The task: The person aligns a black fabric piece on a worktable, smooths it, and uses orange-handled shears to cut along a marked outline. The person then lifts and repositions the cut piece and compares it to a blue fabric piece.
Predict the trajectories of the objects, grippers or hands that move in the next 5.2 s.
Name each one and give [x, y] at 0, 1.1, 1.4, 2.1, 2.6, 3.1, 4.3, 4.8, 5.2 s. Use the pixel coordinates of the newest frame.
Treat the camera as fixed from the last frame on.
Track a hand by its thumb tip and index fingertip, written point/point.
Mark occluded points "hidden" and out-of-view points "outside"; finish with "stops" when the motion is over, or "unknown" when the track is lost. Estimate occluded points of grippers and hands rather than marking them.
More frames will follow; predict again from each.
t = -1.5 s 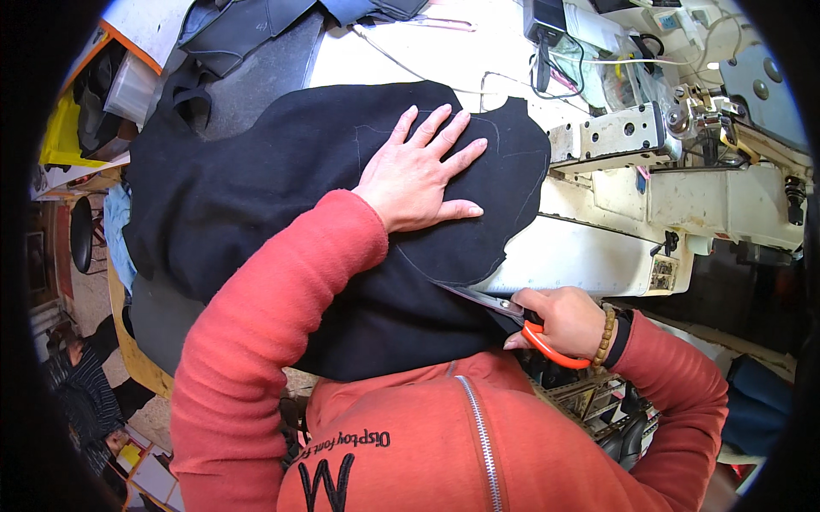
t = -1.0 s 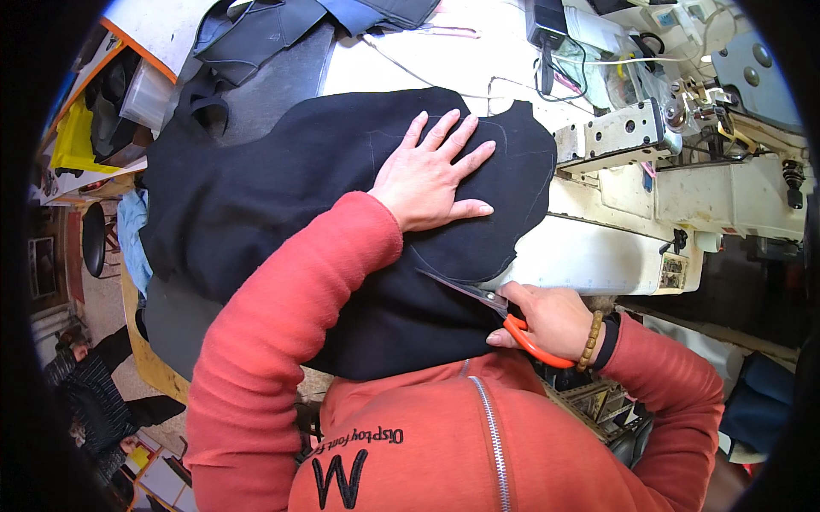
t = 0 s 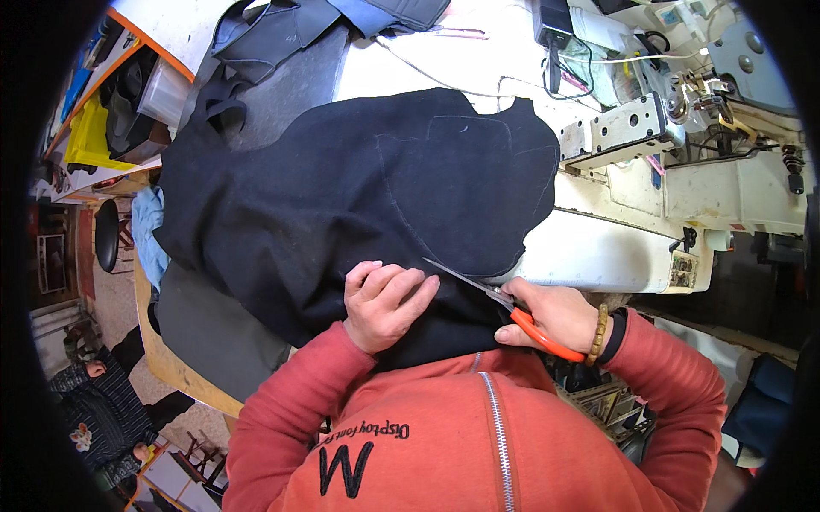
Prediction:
orange-handled shears: [512, 308] [481, 304] [477, 303] [455, 280] [432, 260] [430, 270] [417, 270] [419, 273] [408, 253]
large black fabric sheet: [336, 233] [322, 232] [319, 233] [318, 226] [309, 224] [322, 235] [307, 232] [300, 233] [298, 232]
left hand: [417, 289]/[434, 280] [416, 293]/[437, 283] [417, 294]/[438, 285] [420, 294]/[435, 284] [416, 297]/[430, 291] [369, 127]/[370, 95] [357, 100]/[376, 88] [357, 88]/[371, 75] [356, 85]/[370, 80]
right hand: [495, 337]/[512, 302] [458, 324]/[482, 300] [451, 324]/[479, 302] [429, 294]/[460, 282] [407, 275]/[443, 268] [406, 281]/[439, 278] [389, 288]/[420, 265] [388, 290]/[418, 267] [376, 270]/[411, 257]

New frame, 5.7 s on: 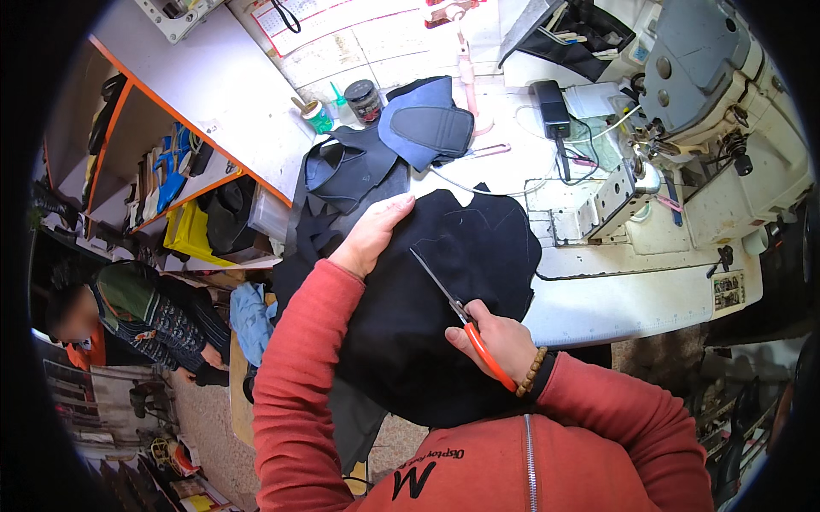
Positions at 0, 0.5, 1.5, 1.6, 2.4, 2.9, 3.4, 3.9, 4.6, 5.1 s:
orange-handled shears: [466, 321] [465, 323] [488, 286] [490, 289] [459, 288] [492, 282] [576, 328] [572, 328] [593, 367] [581, 359]
large black fabric sheet: [391, 320] [391, 328] [406, 347] [403, 350] [386, 327] [396, 337] [401, 375] [389, 365] stops
rounded black fabric piece: hidden hidden hidden hidden [483, 239] [483, 239] [483, 239] [471, 254] [497, 283] [504, 288]
left hand: [410, 199]/[424, 206] [397, 185]/[417, 209] [402, 163]/[438, 198] [399, 164]/[436, 198] [376, 172]/[430, 199] [382, 189]/[409, 210] [492, 390]/[478, 386] [514, 313]/[512, 279] [530, 351]/[550, 316] [532, 350]/[553, 321]
right hand: [444, 334]/[469, 324] [442, 337]/[467, 325] [477, 296]/[485, 307] [479, 297]/[486, 308] [437, 296]/[458, 293] [472, 287]/[470, 291] [566, 338]/[562, 334] [572, 326]/[558, 342] [588, 370]/[580, 376] [571, 363]/[572, 366]

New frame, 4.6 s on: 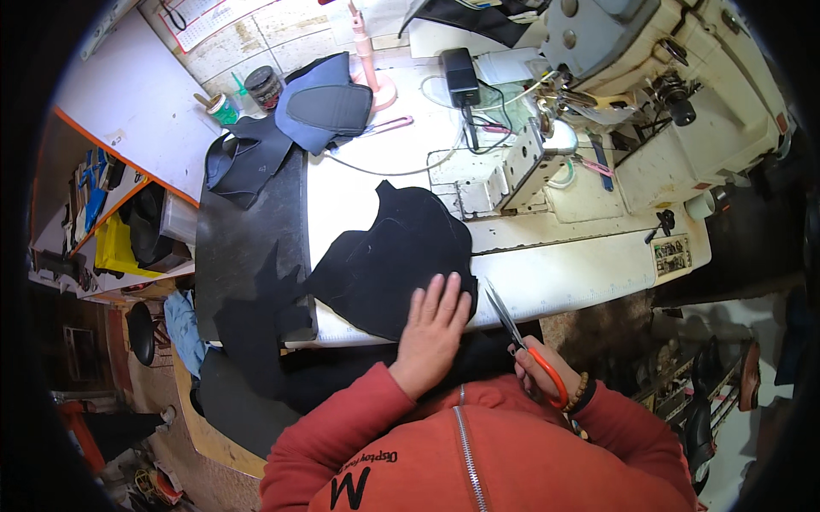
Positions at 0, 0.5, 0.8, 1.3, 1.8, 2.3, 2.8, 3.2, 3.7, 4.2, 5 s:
orange-handled shears: [523, 346] [507, 338] [507, 337] [502, 326] [503, 331] [501, 329] [500, 328] [503, 331] [501, 328] [512, 321] [532, 338]
rounded black fabric piece: [397, 266] [405, 271] [405, 271] [412, 284] [411, 289] [411, 301] [415, 313] [414, 316] [415, 318] [423, 318] [391, 253]
left hand: [451, 334]/[466, 295] [453, 333]/[470, 301] [454, 334]/[471, 302] [452, 357]/[474, 326] [450, 366]/[471, 334] [446, 386]/[475, 355] [443, 400]/[475, 372] [442, 403]/[473, 375] [440, 402]/[473, 377] [430, 389]/[456, 360] [389, 359]/[410, 318]
right hand: [517, 349]/[511, 355] [496, 343]/[500, 345] [493, 341]/[506, 353] [498, 327]/[497, 348] [493, 335]/[497, 354] [489, 330]/[490, 347] [489, 330]/[485, 342] [491, 332]/[497, 350] [491, 329]/[496, 349] [505, 318]/[501, 340] [523, 344]/[517, 344]

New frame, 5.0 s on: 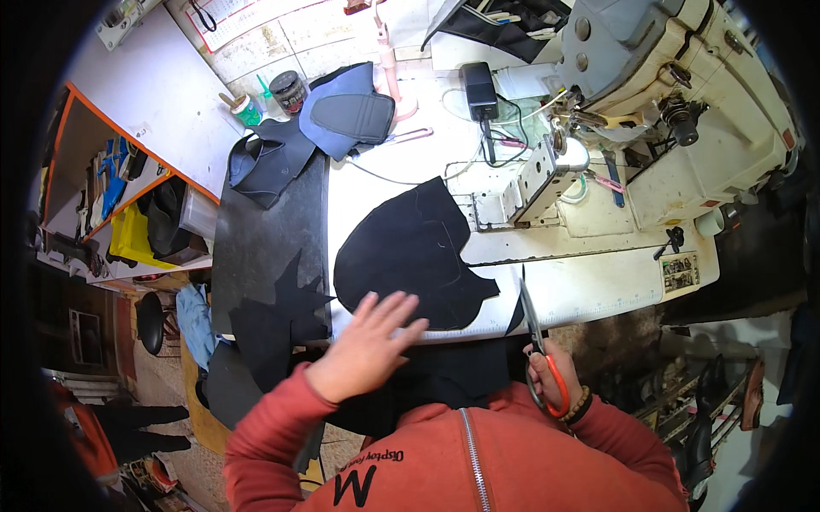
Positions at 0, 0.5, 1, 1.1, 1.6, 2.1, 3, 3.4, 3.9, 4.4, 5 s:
orange-handled shears: [539, 348] [529, 364] [514, 351] [516, 351] [518, 354] [507, 343] [508, 339] [508, 300] [492, 264] [477, 342] [460, 344]
rounded black fabric piece: [407, 259] [412, 256] [411, 258] [411, 257] [411, 261] [412, 262] [423, 283] [448, 266] [404, 272] [339, 303] [343, 297]
left hand: [399, 361]/[422, 322] [454, 343]/[459, 305] [456, 329]/[461, 316] [455, 327]/[461, 318] [452, 329]/[459, 320] [453, 334]/[459, 328] [402, 251]/[377, 230] [423, 242]/[415, 224] [391, 269]/[392, 233] [326, 288]/[340, 263] [321, 271]/[339, 258]
right hand: [530, 353]/[525, 353] [516, 376]/[526, 372] [503, 357]/[510, 362] [505, 357]/[511, 362] [501, 363]/[513, 360] [491, 354]/[506, 348] [494, 358]/[508, 344] [518, 328]/[516, 321] [498, 310]/[500, 307] [467, 377]/[464, 341] [449, 379]/[446, 342]

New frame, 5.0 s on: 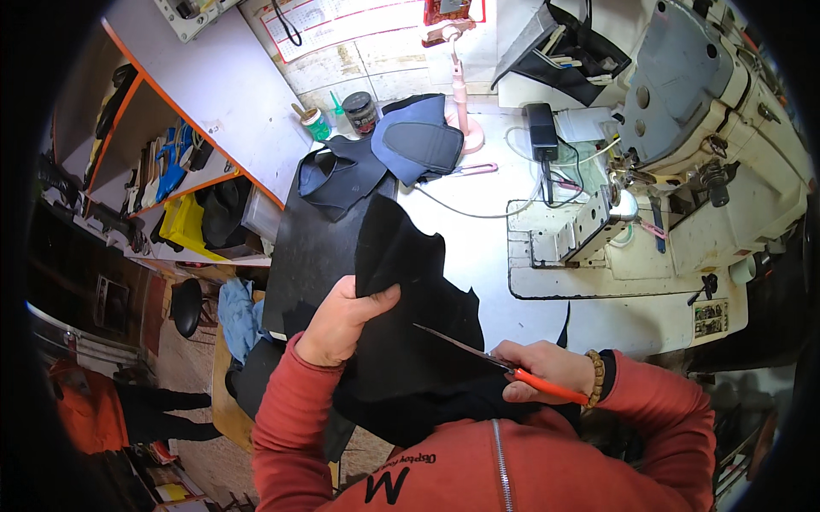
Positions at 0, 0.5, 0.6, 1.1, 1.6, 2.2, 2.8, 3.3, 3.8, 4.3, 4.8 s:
orange-handled shears: [507, 367] [500, 376] [500, 376] [505, 377] [501, 361] [501, 357] [503, 360] [495, 366] [491, 365] [486, 360] [496, 367]
rounded black fabric piece: [410, 314] [409, 324] [410, 324] [424, 316] [428, 314] [421, 314] [398, 312] [371, 312] [382, 318] [395, 332] [390, 319]
left hand: [394, 288]/[410, 279] [362, 319]/[383, 294] [363, 319]/[393, 295] [374, 303]/[403, 285] [389, 294]/[414, 282] [386, 289]/[414, 280] [369, 288]/[395, 278] [360, 284]/[380, 285] [376, 292]/[395, 297] [394, 304]/[414, 305] [372, 289]/[390, 279]
right hand: [495, 397]/[493, 366] [483, 382]/[473, 378] [485, 379]/[469, 381] [484, 379]/[464, 366] [471, 375]/[471, 337] [490, 371]/[464, 349] [485, 385]/[484, 351] [480, 393]/[478, 362] [469, 383]/[474, 359] [468, 384]/[469, 352] [475, 386]/[476, 362]

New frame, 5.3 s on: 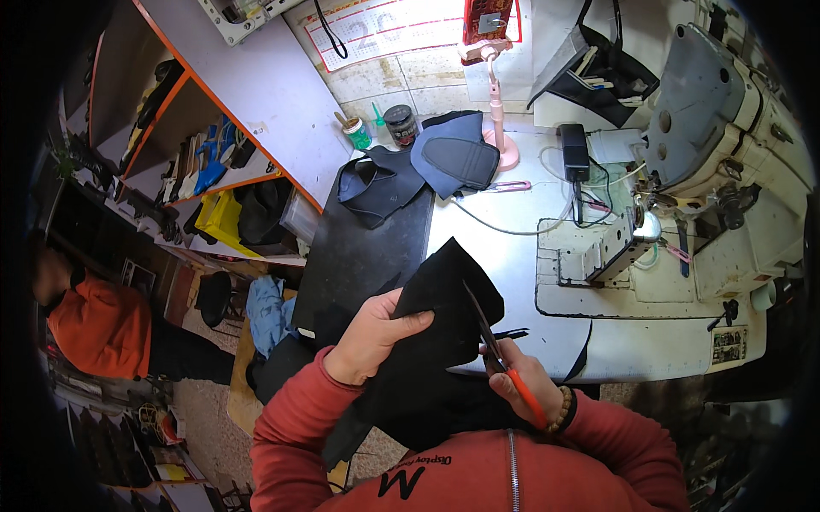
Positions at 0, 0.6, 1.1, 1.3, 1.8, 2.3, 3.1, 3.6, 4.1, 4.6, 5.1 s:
orange-handled shears: [505, 366] [521, 378] [536, 377] [528, 377] [523, 376] [522, 369] [520, 374] [514, 382] [517, 357] [652, 347] [656, 304]
rounded black fabric piece: [433, 335] [411, 340] [405, 352] [409, 360] [429, 358] [442, 368] [458, 366] [456, 368] [460, 375] [508, 208] [513, 222]
left hand: [431, 314]/[441, 297] [417, 306]/[417, 323] [427, 320]/[391, 337] [432, 326]/[398, 343] [441, 316]/[444, 338] [450, 326]/[461, 331] [455, 317]/[463, 310] [454, 322]/[462, 317] [470, 326]/[476, 325] [434, 203]/[410, 189] [522, 378]/[535, 368]
right hand: [491, 379]/[485, 353] [499, 404]/[503, 373] [519, 406]/[522, 372] [513, 408]/[522, 372] [506, 404]/[513, 372] [503, 392]/[505, 362] [504, 388]/[496, 373] [498, 396]/[494, 386] [506, 364]/[497, 360] [636, 352]/[646, 338] [657, 325]/[669, 301]

